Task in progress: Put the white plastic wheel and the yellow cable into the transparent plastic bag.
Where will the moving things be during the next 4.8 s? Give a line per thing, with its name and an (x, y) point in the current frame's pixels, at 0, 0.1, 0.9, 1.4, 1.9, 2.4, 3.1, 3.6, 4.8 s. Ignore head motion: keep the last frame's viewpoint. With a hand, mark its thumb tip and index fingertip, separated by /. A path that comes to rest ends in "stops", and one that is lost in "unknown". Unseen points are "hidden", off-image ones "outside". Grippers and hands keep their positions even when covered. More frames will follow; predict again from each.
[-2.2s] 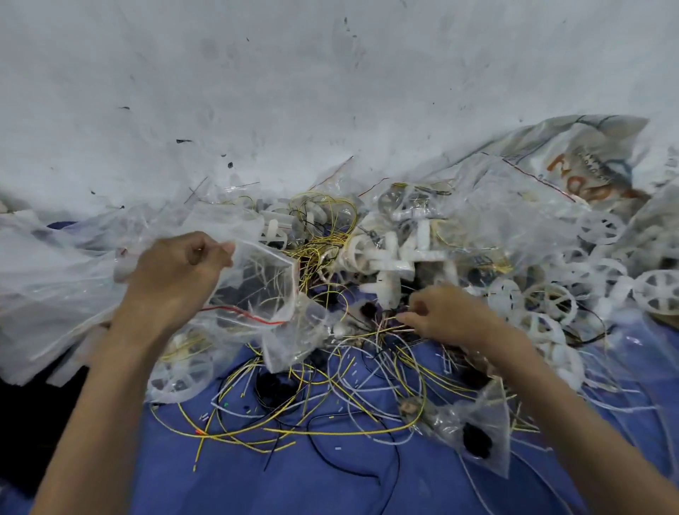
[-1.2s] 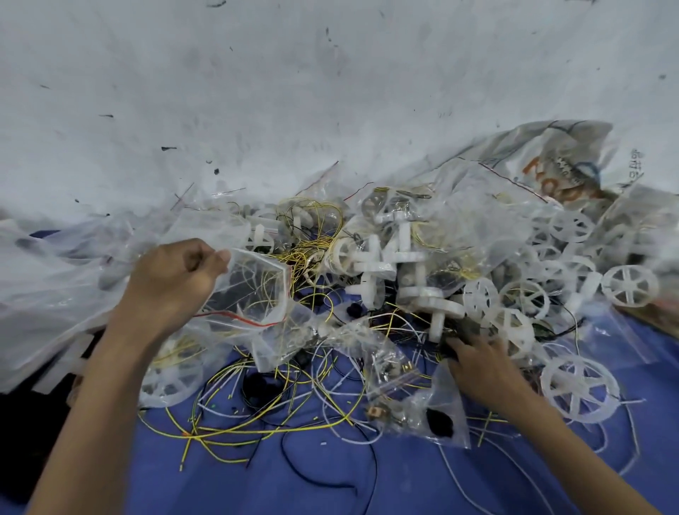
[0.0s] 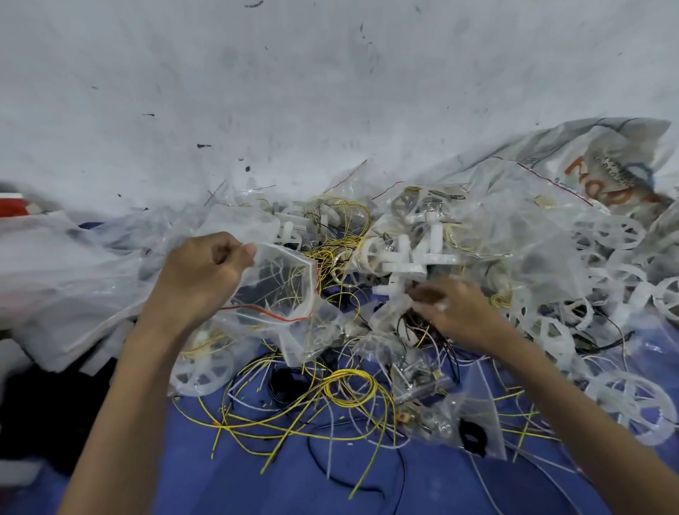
clear zip bag with wheels and yellow cable: (246, 316) (242, 314) (236, 311) (219, 301) (199, 305) (250, 369) (249, 384) (247, 375) (253, 346)
coiled white cable: hidden hidden (438, 338) (470, 271) (493, 276) (445, 284) hidden hidden (259, 252)
left hand: (253, 239)/(252, 266) (251, 237)/(250, 263) (216, 216)/(226, 234) (167, 220)/(185, 206) (144, 210)/(150, 184) (291, 285)/(307, 287) (299, 283)/(319, 251) (273, 272)/(301, 256) (292, 313)/(274, 313)
right hand: (411, 303)/(411, 286) (417, 344)/(421, 320) (481, 358)/(466, 357) (496, 273)/(497, 278) (506, 230)/(536, 268) (438, 240)/(419, 249) (278, 344)/(283, 349) (261, 325)/(267, 326) (287, 262)/(313, 279)

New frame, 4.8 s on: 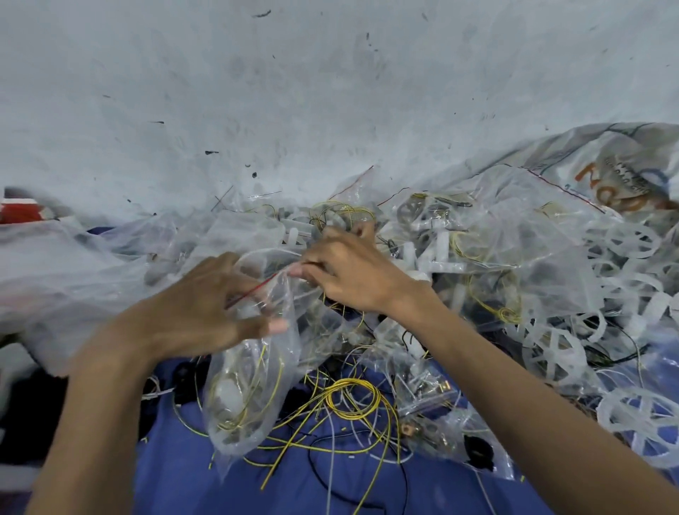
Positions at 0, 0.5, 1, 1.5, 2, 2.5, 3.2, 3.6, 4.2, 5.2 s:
clear zip bag with wheels and yellow cable: (253, 356) (255, 301) (249, 266) (312, 398) (314, 411) (285, 407) (257, 398) (261, 308) (262, 368) (253, 256)
coiled white cable: (260, 260) (259, 317) hidden hidden hidden hidden hidden hidden hidden hidden
small black cable coil: (478, 452) (478, 452) (478, 452) (478, 452) (476, 459) (419, 292) (339, 322) (295, 338) hidden (226, 267)
left hand: (292, 323)/(274, 323) (193, 203)/(202, 214) (249, 303)/(252, 296) (273, 334)/(263, 321) (340, 321)/(332, 317) (314, 315)/(308, 315) (291, 273)/(255, 289) (212, 204)/(198, 221) (313, 304)/(288, 324) (224, 278)/(233, 212)
right hand: (288, 270)/(314, 288) (252, 213)/(296, 227) (280, 160)/(294, 156) (401, 319)/(386, 308) (446, 432)/(426, 416) (416, 308)/(404, 291) (318, 322)/(324, 333) (316, 263)/(319, 266) (326, 266)/(308, 282) (273, 275)/(273, 203)

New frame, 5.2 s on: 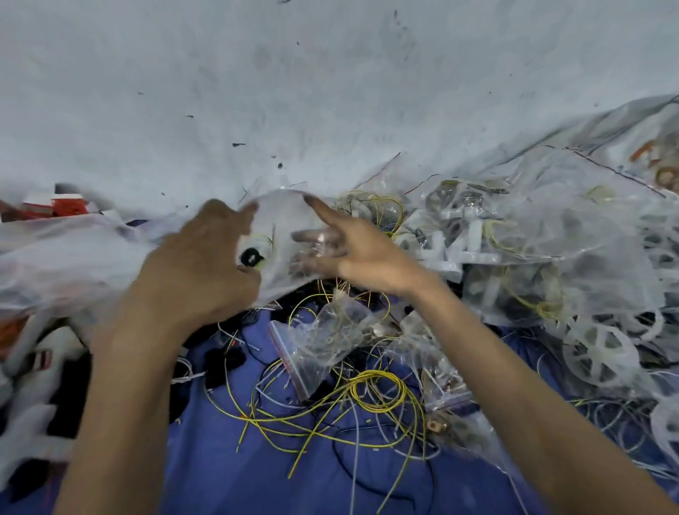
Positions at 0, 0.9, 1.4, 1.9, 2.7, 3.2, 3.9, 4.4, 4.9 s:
clear zip bag with wheels and yellow cable: (278, 246) (311, 333) (306, 335) (298, 340) (264, 295) (268, 290) (271, 283) (294, 311) (302, 309)
small clear bag of metal parts: (443, 382) (425, 312) (373, 270) (364, 288) (240, 329) (261, 320) (270, 331) (301, 352) (311, 338)
left hand: (250, 268)/(258, 202) (321, 324)/(333, 326) (339, 228)/(334, 244) (294, 311)/(315, 300) (196, 246)/(254, 245) (213, 203)/(220, 217) (196, 208)/(192, 207) (228, 233)/(212, 210) (265, 249)/(266, 271)
right hand: (298, 265)/(298, 192) (432, 283)/(434, 304) (372, 292)/(370, 290) (333, 324)/(323, 305) (320, 278)/(321, 272) (293, 215)/(304, 231) (350, 215)/(349, 209) (347, 218)/(342, 223) (364, 215)/(366, 224)

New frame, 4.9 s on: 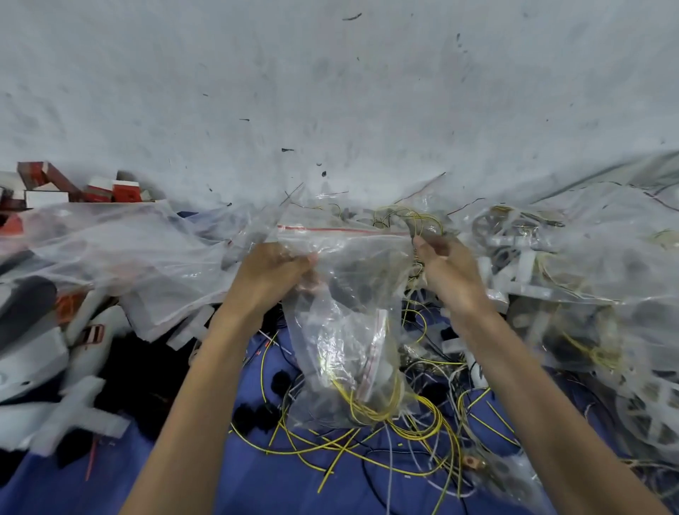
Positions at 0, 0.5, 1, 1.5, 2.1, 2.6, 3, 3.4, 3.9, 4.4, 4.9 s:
clear zip bag with wheels and yellow cable: (345, 319) (391, 278) (394, 275) (418, 296) (413, 304) (408, 310) (409, 316) (412, 321) (416, 326) (423, 332) (418, 336)
left hand: (315, 255)/(315, 276) (337, 185)/(335, 197) (364, 278)/(370, 281) (362, 235)/(371, 255) (344, 227)/(351, 239) (333, 241)/(332, 247) (356, 235)/(355, 243) (374, 243)/(372, 239) (393, 257)/(389, 244) (420, 265)/(417, 249) (423, 260)/(426, 247)
right hand: (417, 233)/(417, 242) (417, 270)/(408, 275) (466, 214)/(438, 207) (464, 216)/(457, 221) (478, 210)/(471, 220) (477, 238)/(473, 241) (472, 245)/(464, 242) (460, 251)/(458, 248) (456, 258)/(460, 262) (433, 262)/(433, 258) (422, 255)/(418, 257)

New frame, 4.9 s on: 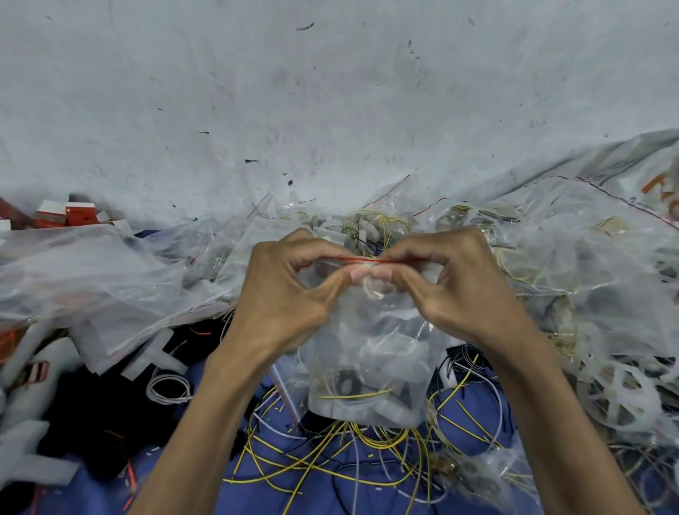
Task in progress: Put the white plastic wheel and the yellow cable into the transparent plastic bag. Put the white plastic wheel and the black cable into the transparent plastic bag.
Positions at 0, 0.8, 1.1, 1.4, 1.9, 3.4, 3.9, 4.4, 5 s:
clear zip bag with wheels and yellow cable: (371, 345) (511, 174) (542, 202) (549, 212) (542, 233) stops
clear zip bag with red seal: hidden (266, 232) (266, 232) (264, 252) (278, 250) (235, 312) (282, 334) (271, 326) (284, 344)
left hand: (371, 267)/(371, 254) (325, 258)/(323, 228) (337, 297)/(344, 278) (278, 283)/(275, 269) (270, 271)/(270, 273) (237, 328)/(225, 338) (312, 348)/(275, 345) (272, 299)/(273, 277) (281, 310)/(306, 311)
right hand: (370, 262)/(368, 264) (539, 142)/(557, 141) (468, 209)/(485, 198) (480, 216)/(498, 213) (336, 265)/(320, 278) (248, 340)/(245, 351) (294, 330)/(287, 341) (368, 318)/(379, 332) (550, 416)/(576, 366)

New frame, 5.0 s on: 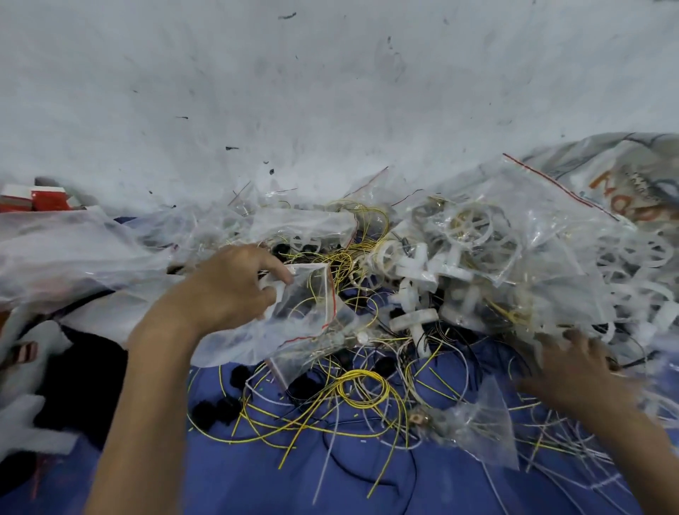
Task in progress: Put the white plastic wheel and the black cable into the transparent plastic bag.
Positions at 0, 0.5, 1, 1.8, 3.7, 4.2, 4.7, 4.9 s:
clear zip bag with red seal: (278, 316) (332, 343) (376, 349) (366, 337) (351, 302) (286, 321) (285, 338) (281, 338)
white plastic wheel with axle: (562, 345) (584, 357) (529, 335) (399, 310) hidden hidden hidden hidden
white plastic spoked wheel: outside outside outside outside hidden hidden (275, 363) (268, 365)
left hand: (274, 287)/(298, 286) (342, 319)/(357, 298) (383, 337)/(395, 303) (380, 334)/(396, 289) (336, 291)/(371, 249) (306, 293)/(333, 263) (294, 289)/(322, 263) (288, 273)/(311, 248)
right hand: (506, 377)/(529, 334) (543, 371)/(570, 348) (527, 321)/(534, 318) (370, 311)/(354, 303) (317, 299)/(326, 309) unknown

